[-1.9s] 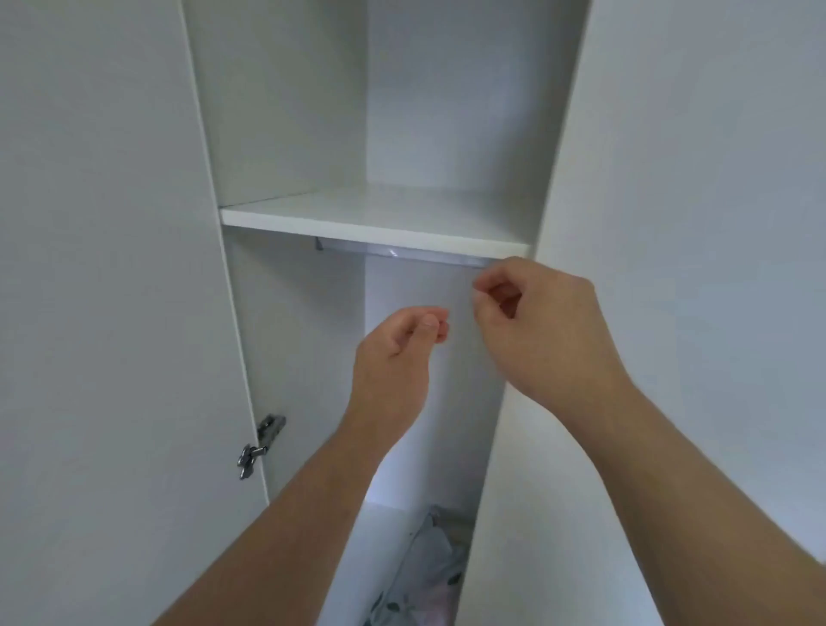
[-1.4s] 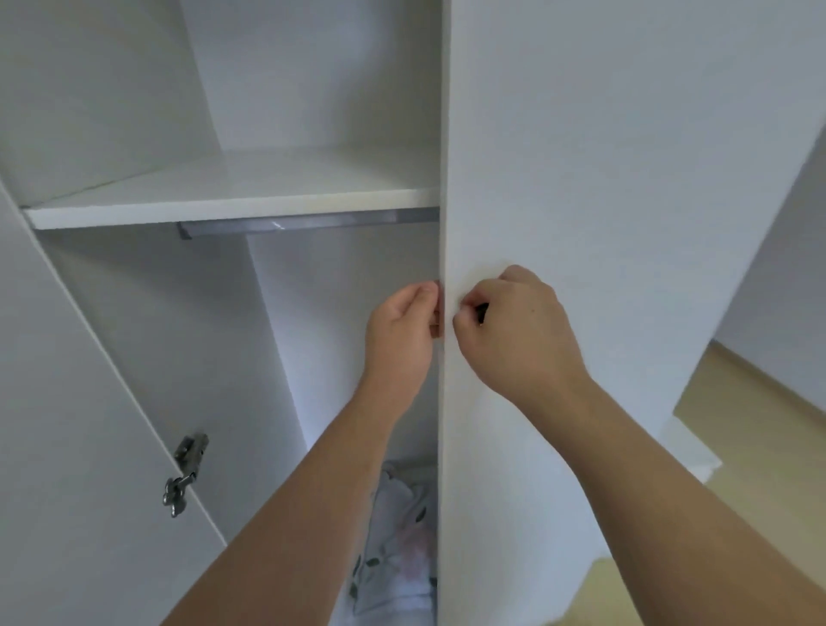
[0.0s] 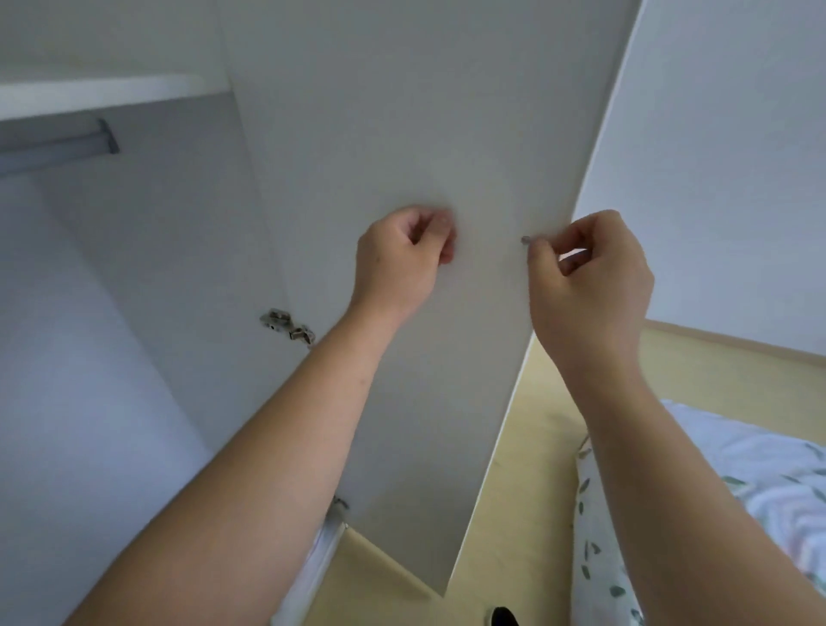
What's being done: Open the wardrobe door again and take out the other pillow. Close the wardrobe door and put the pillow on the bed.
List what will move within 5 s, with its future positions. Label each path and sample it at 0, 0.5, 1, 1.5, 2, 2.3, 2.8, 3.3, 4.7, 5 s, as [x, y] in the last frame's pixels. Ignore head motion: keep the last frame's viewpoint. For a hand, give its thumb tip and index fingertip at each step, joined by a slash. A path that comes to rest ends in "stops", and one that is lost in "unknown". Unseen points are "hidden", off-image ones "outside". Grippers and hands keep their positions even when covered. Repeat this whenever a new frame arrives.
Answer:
white wardrobe door with black knob: [432, 297] [450, 452] stops
white floral pillow: [314, 561] [314, 561] [314, 561] [314, 561] [219, 589] [217, 615] outside [240, 625] outside outside
left hand: [446, 216]/[457, 241] [248, 442]/[255, 440] outside outside outside outside outside outside unknown
right hand: [549, 240]/[559, 247] [309, 402]/[301, 396] [266, 587]/[267, 588] [262, 577]/[278, 594] [249, 588]/[240, 595] [222, 610]/outside outside [318, 566]/[336, 576] outside outside

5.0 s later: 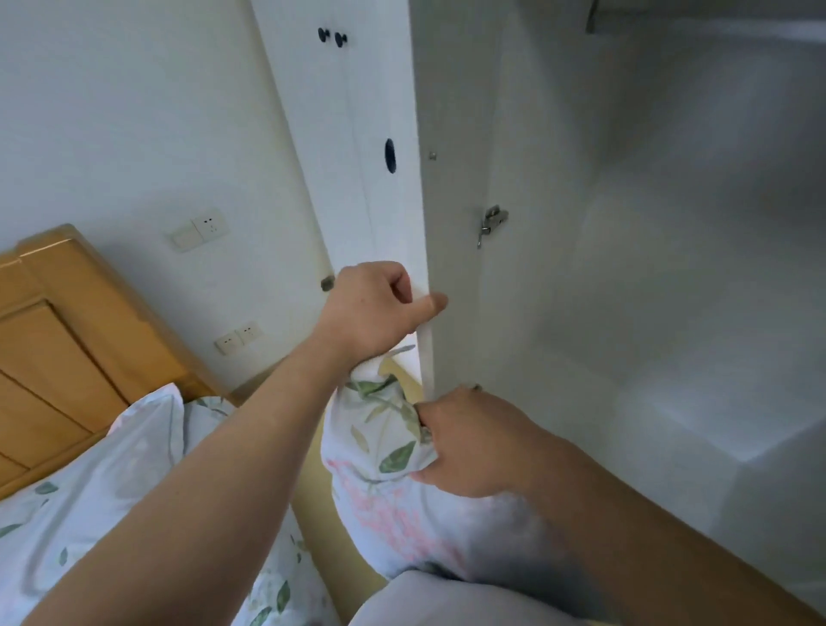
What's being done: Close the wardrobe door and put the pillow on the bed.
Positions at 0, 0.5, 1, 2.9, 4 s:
white wardrobe door with black knob: [445, 207] [566, 189] [591, 151] [649, 218] [649, 218]
white floral pillow: [452, 503] [544, 517] [597, 499] outside [667, 574]
left hand: [441, 295]/[401, 310] [723, 222]/[678, 240] [763, 204]/[738, 214] outside outside
right hand: [408, 460]/[417, 436] [516, 419]/[536, 423] [588, 391]/[606, 399] [671, 623]/outside [731, 491]/[762, 516]

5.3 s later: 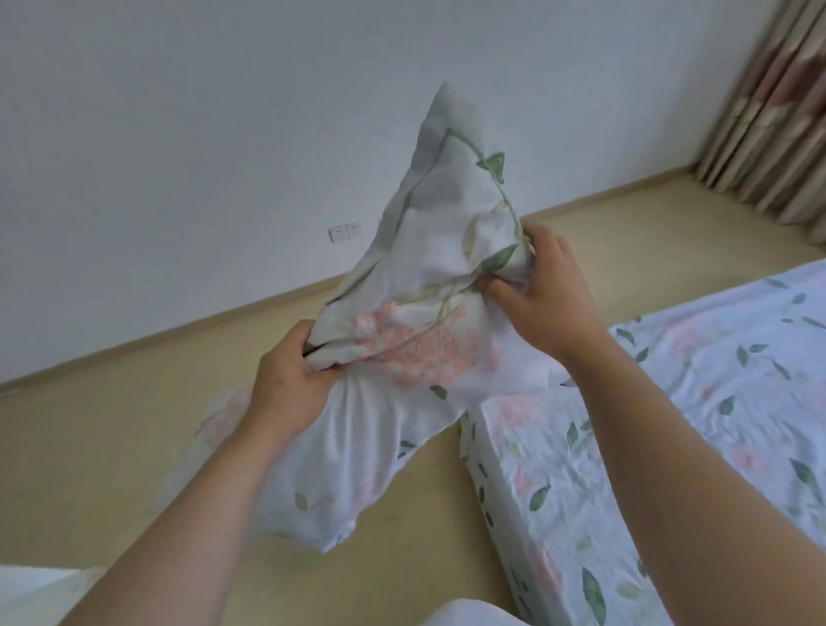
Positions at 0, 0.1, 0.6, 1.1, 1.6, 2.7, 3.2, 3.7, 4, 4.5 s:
white floral pillow: [381, 368] [381, 319] [408, 161] [528, 129] [628, 55] outside outside outside outside outside
left hand: [347, 360]/[336, 343] [350, 308]/[344, 289] [407, 143]/[400, 136] [528, 86]/[525, 76] [633, 21]/[639, 18] outside outside outside outside outside
right hand: [485, 277]/[512, 231] [478, 246]/[515, 208] [486, 192]/[512, 202] [512, 195]/[520, 189] [621, 87]/[632, 89] outside outside outside outside outside

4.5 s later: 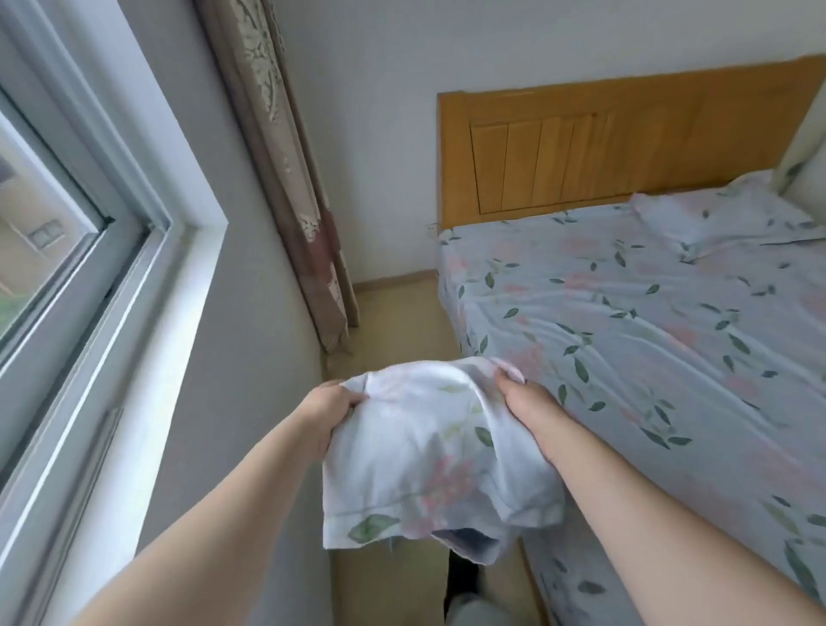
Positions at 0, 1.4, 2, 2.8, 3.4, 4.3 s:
white floral pillow: [432, 432] [509, 111] [536, 116] [550, 118] [586, 163] [570, 211]
left hand: [364, 404]/[369, 399] [499, 77]/[502, 84] [535, 92]/[537, 100] [558, 97]/[557, 100] [568, 155]/[574, 151] [513, 208]/[526, 205]
right hand: [488, 370]/[483, 385] [552, 93]/[555, 109] [569, 99]/[564, 117] [580, 114]/[572, 123] [599, 168]/[610, 182] [547, 255]/[555, 261]

